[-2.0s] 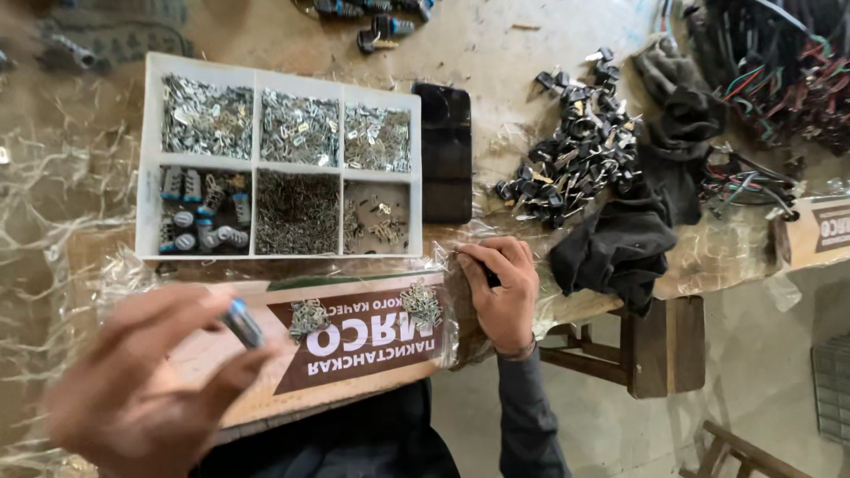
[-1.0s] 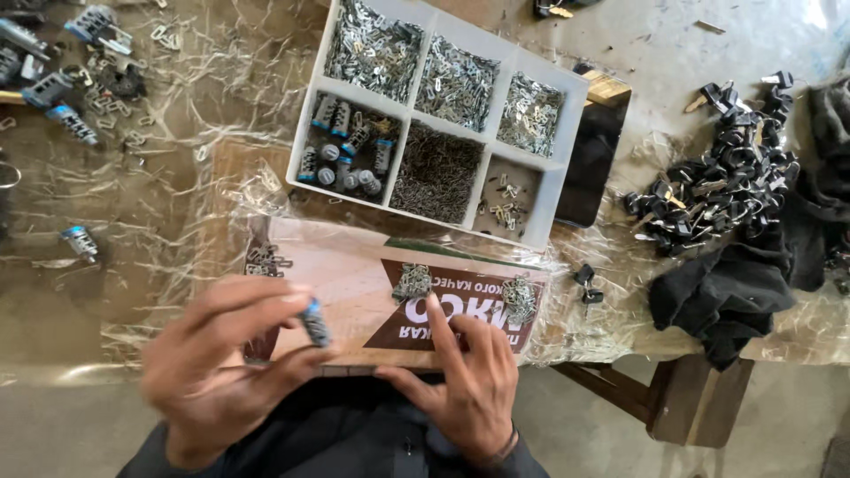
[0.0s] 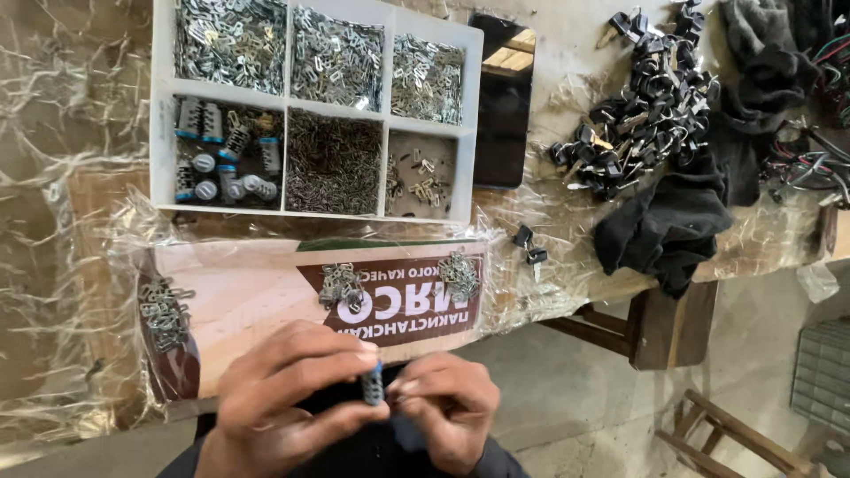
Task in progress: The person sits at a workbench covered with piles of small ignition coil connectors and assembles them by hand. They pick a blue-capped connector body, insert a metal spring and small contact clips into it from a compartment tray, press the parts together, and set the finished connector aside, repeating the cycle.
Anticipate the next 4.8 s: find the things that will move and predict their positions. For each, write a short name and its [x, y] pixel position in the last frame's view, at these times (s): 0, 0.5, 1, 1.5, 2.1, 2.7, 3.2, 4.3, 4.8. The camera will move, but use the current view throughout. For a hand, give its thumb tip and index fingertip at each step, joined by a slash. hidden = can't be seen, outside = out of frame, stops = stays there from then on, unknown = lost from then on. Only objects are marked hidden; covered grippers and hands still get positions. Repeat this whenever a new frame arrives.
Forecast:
blue-capped grey slotted cylinder: [373, 384] [360, 368] [366, 366] [342, 372] [222, 391] [348, 372] [360, 373] [343, 377] [362, 377]
left hand: [375, 409]/[360, 357] [369, 396]/[349, 340] [360, 390]/[349, 343] [332, 398]/[310, 356] [247, 405]/[191, 366] [353, 396]/[335, 342] [361, 401]/[345, 350] [353, 397]/[329, 350] [366, 402]/[347, 355]
right hand: [404, 402]/[408, 394] [399, 353]/[418, 351] [382, 354]/[393, 346] [361, 355]/[356, 327] [322, 398]/[310, 388] [381, 373]/[396, 375] [370, 360]/[391, 358] [371, 396]/[370, 380] [407, 370]/[420, 361]

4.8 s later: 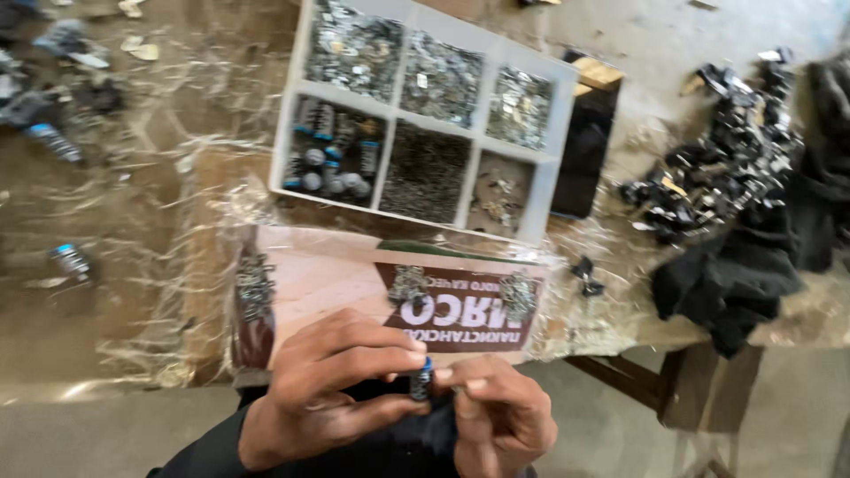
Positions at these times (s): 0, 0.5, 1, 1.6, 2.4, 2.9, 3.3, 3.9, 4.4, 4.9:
blue-capped grey slotted cylinder: [421, 380] [421, 370] [239, 351] [352, 368] [384, 371] [251, 343] [279, 358] [392, 372] [401, 370] [408, 384]
left hand: [419, 405]/[412, 356] [411, 397]/[415, 351] [261, 371]/[214, 331] [357, 389]/[335, 347] [379, 395]/[362, 353] [263, 371]/[226, 321] [296, 378]/[262, 332] [392, 396]/[384, 348] [397, 393]/[392, 349] [409, 412]/[404, 356]
right hand: [459, 382]/[473, 375] [437, 377]/[452, 360] [308, 336]/[306, 291] [401, 375]/[404, 364] [398, 382]/[402, 365] [327, 346]/[323, 323] [353, 386]/[354, 372] [419, 376]/[431, 374] [415, 374]/[414, 375] [459, 346]/[487, 324]

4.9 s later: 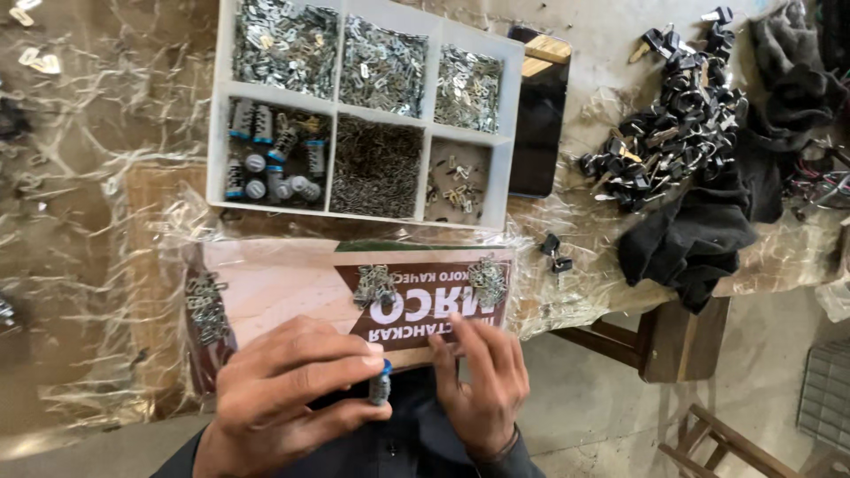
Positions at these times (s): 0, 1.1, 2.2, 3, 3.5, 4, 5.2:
blue-capped grey slotted cylinder: [380, 384] [402, 378] [396, 332] hidden hidden hidden hidden
pair of black-headed keys: [555, 255] [555, 255] [442, 330] hidden hidden hidden hidden
left hand: [384, 411]/[372, 356] [403, 409]/[389, 354] [371, 343]/[388, 315] [344, 329]/[319, 304] [304, 314]/[292, 282] [332, 313]/[318, 284] [302, 220]/[326, 246]
right hand: [434, 337]/[459, 311] [422, 389]/[428, 353] [440, 337]/[449, 312] [477, 190]/[452, 162] [603, 130]/[635, 105] [601, 34]/outside outside

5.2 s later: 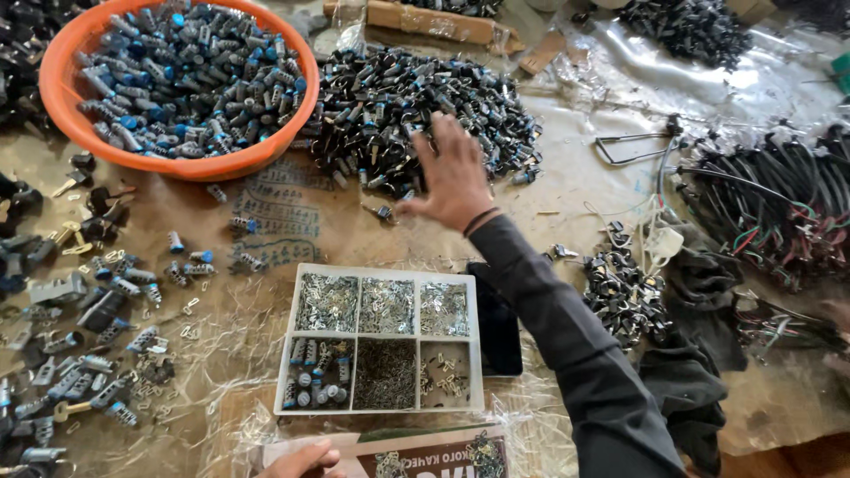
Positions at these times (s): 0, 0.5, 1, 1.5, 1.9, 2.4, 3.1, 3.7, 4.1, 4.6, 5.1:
pair of black-headed keys: [559, 252] [559, 252] [540, 263] [552, 293] [598, 384] [538, 432] stops
blue-capped grey slotted cylinder: hidden hidden hidden hidden hidden hidden hidden [410, 453] [392, 424] [373, 396] [364, 373]
left hand: [341, 423]/[360, 446] [348, 432]/[361, 455] [385, 476]/[376, 456] outside/[385, 461] [377, 477]/[365, 454] [370, 477]/[363, 449] [319, 377]/[319, 350] [397, 472]/[395, 465] [399, 465]/[400, 418] [366, 413]/[361, 368] [368, 391]/[350, 360]
right hand: [385, 201]/[407, 114] [356, 184]/[393, 113] [531, 256]/[536, 248] [545, 297]/[548, 281] [605, 376]/[598, 367] [525, 414]/[529, 405] outside/[460, 465] [426, 462]/[426, 424] [406, 442]/[411, 401] [384, 398]/[384, 376] [392, 360]/[394, 350]

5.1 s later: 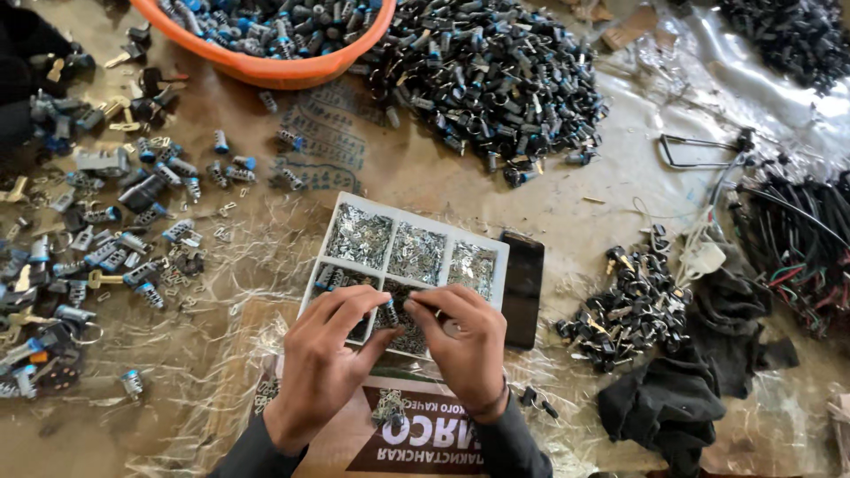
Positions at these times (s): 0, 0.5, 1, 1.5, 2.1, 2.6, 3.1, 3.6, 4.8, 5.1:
blue-capped grey slotted cylinder: [389, 312] [399, 328] [400, 335] [401, 329] [406, 335] stops
left hand: [389, 330]/[379, 296] [397, 343]/[388, 310] [392, 346]/[396, 315] [391, 345]/[396, 312] [399, 350]/[397, 316] [402, 352]/[399, 320] [400, 353]/[399, 321] [400, 351]/[397, 323] [394, 350]/[401, 324] [402, 358]/[398, 322]
right hand: [415, 306]/[419, 298] [412, 327]/[411, 330] [410, 331]/[415, 325] [426, 316]/[429, 321] [420, 328]/[420, 328] [433, 329]/[430, 337] [419, 332]/[422, 332] [413, 338]/[414, 332] [416, 347]/[419, 339] [433, 341]/[432, 327]

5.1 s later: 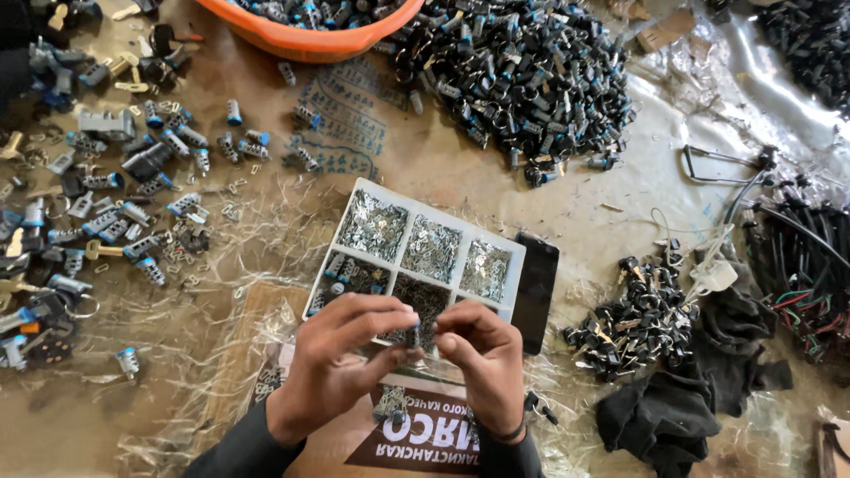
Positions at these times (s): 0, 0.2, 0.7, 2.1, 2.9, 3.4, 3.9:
blue-capped grey slotted cylinder: [413, 336] [411, 334] [413, 338] [408, 316] [417, 333] stops
left hand: [407, 353]/[408, 317] [407, 353]/[404, 316] [406, 349]/[409, 318] [405, 334]/[405, 294] [409, 345]/[414, 308] [416, 347]/[413, 309] [416, 351]/[416, 313]
right hand: [438, 336]/[438, 322] [428, 342]/[422, 334] [423, 333]/[418, 332] [426, 300]/[433, 291] [425, 331]/[428, 323] [434, 332]/[438, 319] [431, 330]/[446, 311]

